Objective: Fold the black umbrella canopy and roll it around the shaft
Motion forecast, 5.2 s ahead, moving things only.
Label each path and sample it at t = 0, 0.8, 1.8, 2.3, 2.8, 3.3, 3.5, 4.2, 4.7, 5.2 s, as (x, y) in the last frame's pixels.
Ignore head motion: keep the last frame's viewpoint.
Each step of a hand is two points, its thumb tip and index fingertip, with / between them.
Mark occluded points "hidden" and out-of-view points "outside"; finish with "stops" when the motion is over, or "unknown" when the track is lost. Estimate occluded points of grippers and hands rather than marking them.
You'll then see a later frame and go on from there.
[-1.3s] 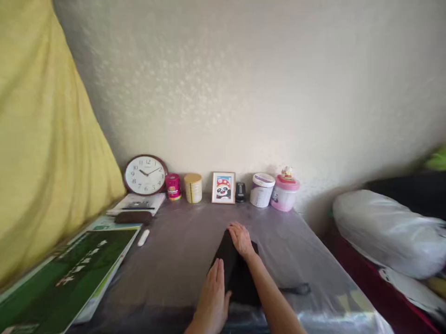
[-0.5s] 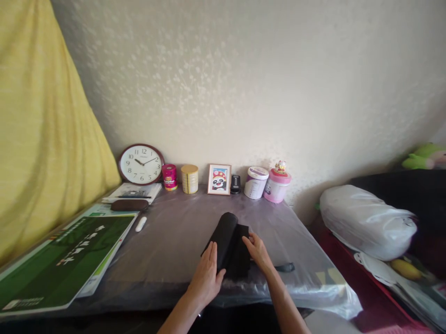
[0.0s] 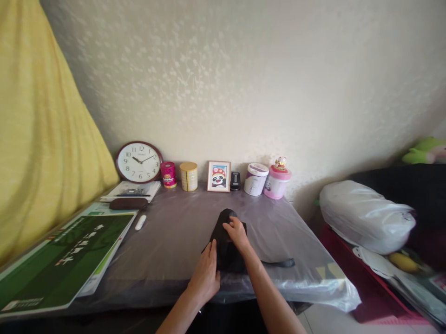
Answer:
left hand: (213, 272)/(214, 241) (212, 271)/(213, 241) (210, 268)/(211, 243) (211, 269)/(211, 243) (212, 268)/(210, 243) (211, 268)/(209, 250) (212, 266)/(206, 243) (210, 267)/(213, 242) stops
right hand: (225, 224)/(227, 217) (217, 231)/(212, 228) (247, 218)/(244, 216) (239, 226)/(240, 223) (228, 224)/(229, 219) (215, 227)/(213, 219) (215, 228)/(211, 221) (215, 230)/(209, 229) (235, 214)/(234, 210) unknown

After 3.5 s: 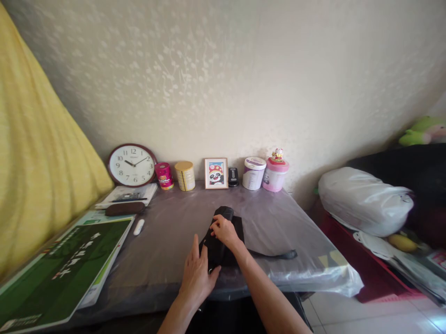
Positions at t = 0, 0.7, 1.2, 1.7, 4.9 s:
left hand: (214, 264)/(207, 243) (213, 266)/(214, 241) (213, 266)/(213, 240) (214, 265)/(213, 240) (227, 291)/(213, 269)
right hand: (215, 226)/(211, 220) (215, 228)/(210, 228) (235, 210)/(233, 207) unknown

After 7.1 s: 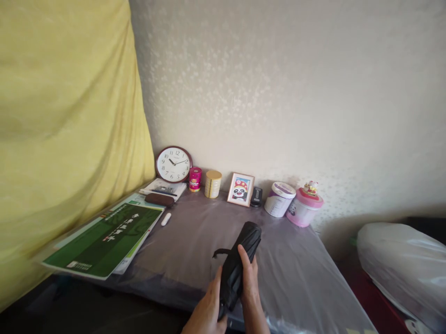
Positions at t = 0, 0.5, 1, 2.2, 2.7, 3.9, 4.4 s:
black folding umbrella: (237, 265) (237, 264) (236, 265) (231, 257) (231, 256) (231, 261) (224, 256)
left hand: (224, 320)/(221, 267) (220, 319)/(223, 267) (217, 315)/(221, 265) (215, 286)/(226, 256) (216, 288)/(227, 260) (204, 294)/(217, 260) (191, 277)/(206, 248)
right hand: (241, 246)/(241, 244) (239, 247)/(240, 245) (235, 249)/(236, 247) (237, 263)/(237, 262) (228, 249)/(229, 251) (267, 260)/(265, 256) (272, 266)/(267, 263)

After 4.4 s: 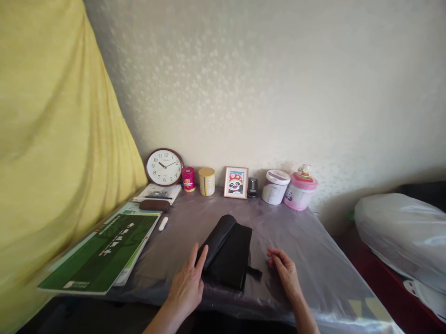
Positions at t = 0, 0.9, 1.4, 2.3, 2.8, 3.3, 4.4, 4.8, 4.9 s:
black folding umbrella: (224, 250) (241, 239) (223, 229) (237, 245) (244, 252) stops
left hand: (194, 276)/(205, 246) (217, 266)/(216, 255) (211, 271)/(202, 272) (221, 278)/(224, 253) (219, 282)/(222, 248) (221, 293)/(229, 254) (221, 284)/(236, 255) stops
right hand: (272, 253)/(268, 251) (277, 260)/(270, 257) (269, 247)/(263, 247) (272, 270)/(273, 273) (273, 243)/(268, 233) (251, 224)/(246, 224) (233, 229)/(231, 232) (242, 224)/(238, 223) (235, 233)/(231, 235)

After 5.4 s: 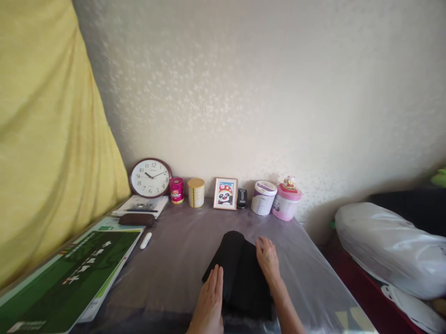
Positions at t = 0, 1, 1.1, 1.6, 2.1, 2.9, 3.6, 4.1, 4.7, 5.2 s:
left hand: (211, 318)/(221, 270) (213, 319)/(219, 272) (213, 318)/(220, 273) (212, 308)/(215, 272) (215, 312)/(222, 272) (213, 314)/(218, 271) (211, 312)/(217, 269) (213, 314)/(216, 269) (212, 311)/(214, 276) (220, 306)/(225, 270)
right hand: (257, 243)/(256, 239) (224, 244)/(225, 244) (222, 245)/(223, 245) (219, 248)/(221, 242) (214, 259)/(209, 259) (221, 249)/(216, 251) (262, 258)/(259, 260) (242, 247)/(240, 244) (221, 245)/(223, 238) (215, 250)/(210, 255)

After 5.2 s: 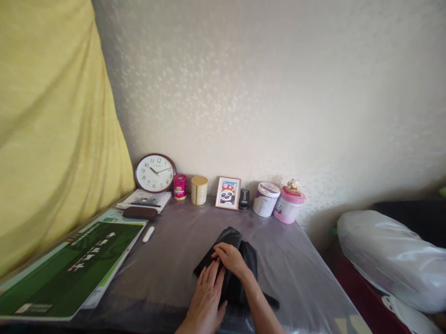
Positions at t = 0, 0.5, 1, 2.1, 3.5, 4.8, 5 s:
left hand: (219, 303)/(225, 268) (210, 306)/(218, 266) (208, 306)/(218, 267) (210, 302)/(216, 263) (210, 303)/(210, 275) (206, 306)/(216, 262) (207, 299)/(216, 259)
right hand: (216, 248)/(211, 252) (219, 248)/(214, 250) (223, 243)/(219, 242) (255, 250)/(253, 257) (225, 233)/(224, 234) (231, 247)/(225, 243) (243, 247)/(237, 244)

